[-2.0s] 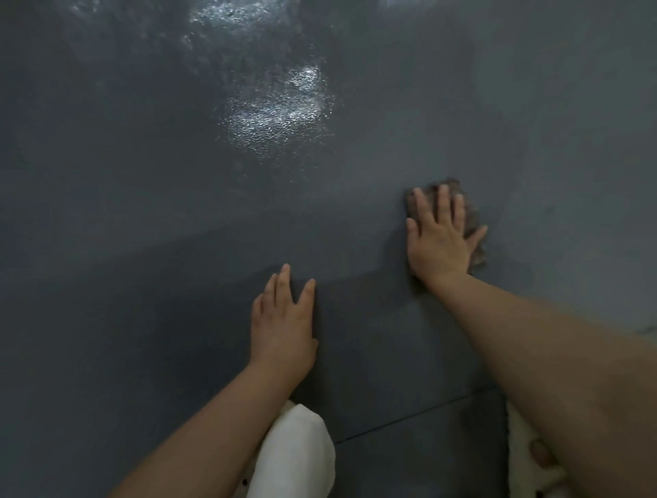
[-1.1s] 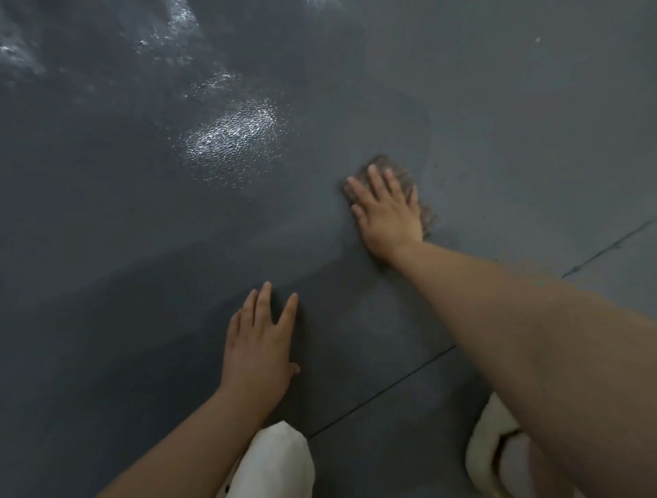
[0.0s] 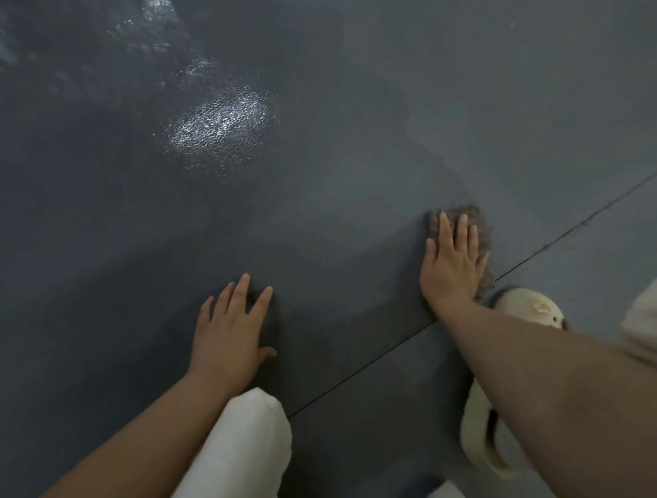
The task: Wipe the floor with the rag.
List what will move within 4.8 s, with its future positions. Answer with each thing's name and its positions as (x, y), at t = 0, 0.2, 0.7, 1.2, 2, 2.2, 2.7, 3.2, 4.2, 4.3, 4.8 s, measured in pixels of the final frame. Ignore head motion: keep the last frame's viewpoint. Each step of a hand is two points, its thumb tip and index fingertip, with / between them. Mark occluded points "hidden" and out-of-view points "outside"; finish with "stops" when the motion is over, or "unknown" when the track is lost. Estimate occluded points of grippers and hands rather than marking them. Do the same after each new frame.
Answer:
brown rag: (461, 246) (438, 298) (363, 291) (329, 288) (183, 388) (173, 414) (176, 398) (212, 340) (206, 263) (210, 254) (42, 302)
left hand: (281, 338)/(269, 272) (274, 351)/(264, 285) (254, 386)/(243, 319) (224, 359)/(219, 312) (121, 460)/(73, 384) (108, 486)/(55, 403) outside/(13, 424) (240, 346)/(206, 300) (249, 273)/(239, 238) (254, 266)/(247, 229) (93, 276)/(51, 260)
right hand: (432, 238)/(445, 213) (398, 288)/(414, 262) (341, 317)/(330, 291) (284, 297)/(297, 259) (246, 393)/(237, 374) (231, 428)/(222, 391) (222, 425)/(217, 396) (281, 341)/(274, 316) (256, 322)/(252, 286) (257, 322)/(252, 285) (270, 318)/(256, 282)

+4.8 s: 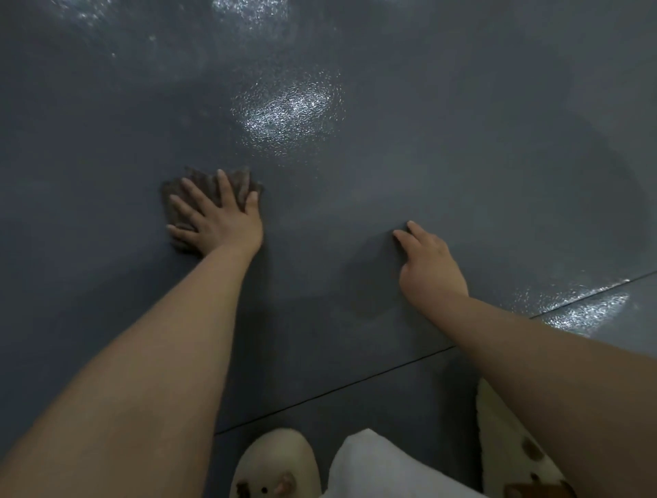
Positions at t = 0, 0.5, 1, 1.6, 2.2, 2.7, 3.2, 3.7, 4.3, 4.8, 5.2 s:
brown rag: (208, 205) (387, 306) (91, 401) (124, 369) (96, 472) (244, 372) (247, 369) (246, 371) outside outside (175, 411)
left hand: (253, 191)/(219, 171) (416, 355)/(420, 312) (134, 378)/(87, 361) (166, 367)/(134, 337) (135, 418)/(82, 435) (231, 393)/(231, 341) outside/(73, 484) outside outside outside outside
right hand: (411, 260)/(396, 226) (412, 265)/(408, 237) (256, 332)/(240, 300) (234, 340)/(229, 301) (237, 341)/(228, 306) (261, 362)/(246, 331) (242, 405)/(233, 356) (204, 413)/(205, 349) outside outside (154, 447)/(144, 398)

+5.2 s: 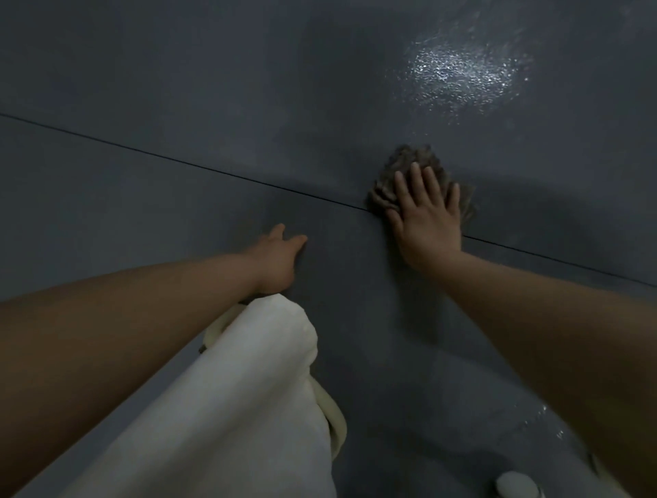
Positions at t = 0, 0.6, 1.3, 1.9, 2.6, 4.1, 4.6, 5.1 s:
brown rag: (418, 192) (386, 263) (419, 316) (538, 215) (534, 311) (606, 316) (647, 276) outside
left hand: (290, 263)/(301, 227) (307, 269)/(322, 232) (350, 262)/(389, 242) (425, 242)/(463, 219) (552, 301)/(552, 249) (640, 372)/(645, 337) outside outside
right hand: (388, 208)/(397, 170) (379, 291)/(369, 269) (397, 343)/(389, 314) (499, 237)/(499, 202) outside outside outside outside

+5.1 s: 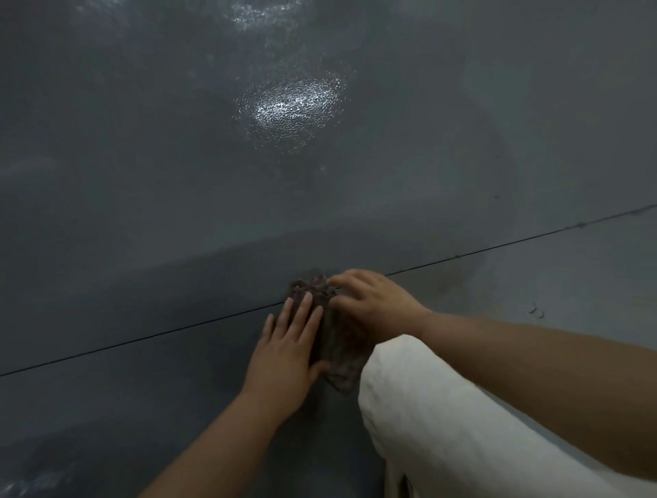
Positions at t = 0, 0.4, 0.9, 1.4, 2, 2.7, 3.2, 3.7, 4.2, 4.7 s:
brown rag: (328, 331) (345, 284) (336, 275) (405, 271) (462, 267) (237, 425) (220, 420) (207, 477) (212, 488) (208, 443)
left hand: (331, 349)/(313, 294) (355, 290)/(336, 243) (301, 305)/(302, 265) (321, 345)/(316, 305) (312, 347)/(314, 307) (180, 495)/(161, 447) outside/(160, 464) outside/(147, 487) outside/(131, 485) (242, 426)/(187, 419)
right hand: (354, 333)/(337, 305) (384, 294)/(372, 270) (326, 315)/(302, 271) (412, 318)/(386, 286) (429, 294)/(424, 256) (277, 462)/(234, 471) (247, 473)/(218, 464) (232, 478)/(191, 453) (232, 457)/(194, 439) (194, 446)/(164, 432)

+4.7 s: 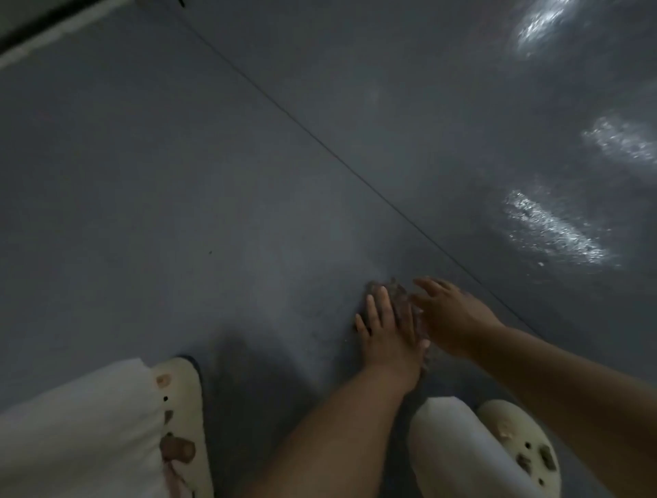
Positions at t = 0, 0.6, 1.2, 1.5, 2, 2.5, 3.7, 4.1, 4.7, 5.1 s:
brown rag: (394, 316) (326, 235) (316, 260) (374, 301) (253, 243) (377, 356) (413, 362) outside (526, 433) (511, 388)
left hand: (422, 336)/(402, 293) (335, 238)/(325, 211) (340, 271)/(318, 250) (390, 329)/(383, 286) (272, 249)/(249, 233) (390, 395)/(389, 346) (377, 360)/(392, 323) (456, 415)/(480, 379) (469, 407)/(487, 374) (434, 357)/(447, 321)
right hand: (412, 308)/(398, 282) (390, 294)/(379, 257) (412, 302)/(402, 268) (413, 316)/(410, 279) (430, 335)/(423, 297) (427, 356)/(428, 314) (376, 378)/(380, 340) outside (473, 416)/(510, 386) (472, 399)/(470, 375)

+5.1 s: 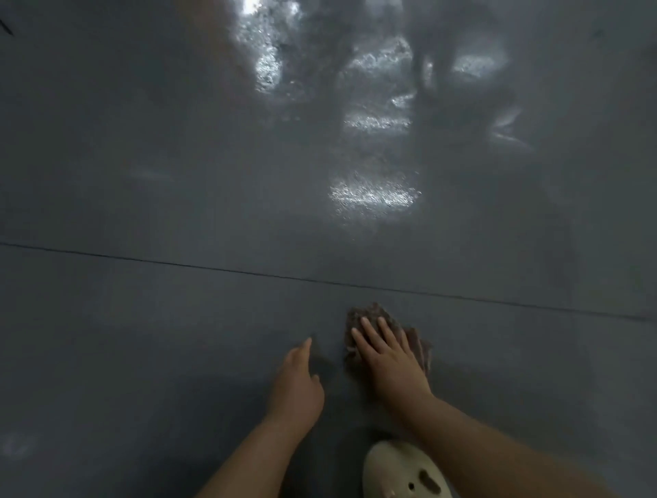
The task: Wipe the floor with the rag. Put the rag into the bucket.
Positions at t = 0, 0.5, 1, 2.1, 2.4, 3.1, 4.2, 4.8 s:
brown rag: (384, 341) (328, 299) (327, 317) hidden hidden hidden outside outside
left hand: (314, 370)/(306, 331) (264, 334)/(257, 304) (298, 353)/(289, 330) unknown
right hand: (366, 374)/(357, 355) (312, 308)/(302, 289) (329, 314)/(325, 306) unknown

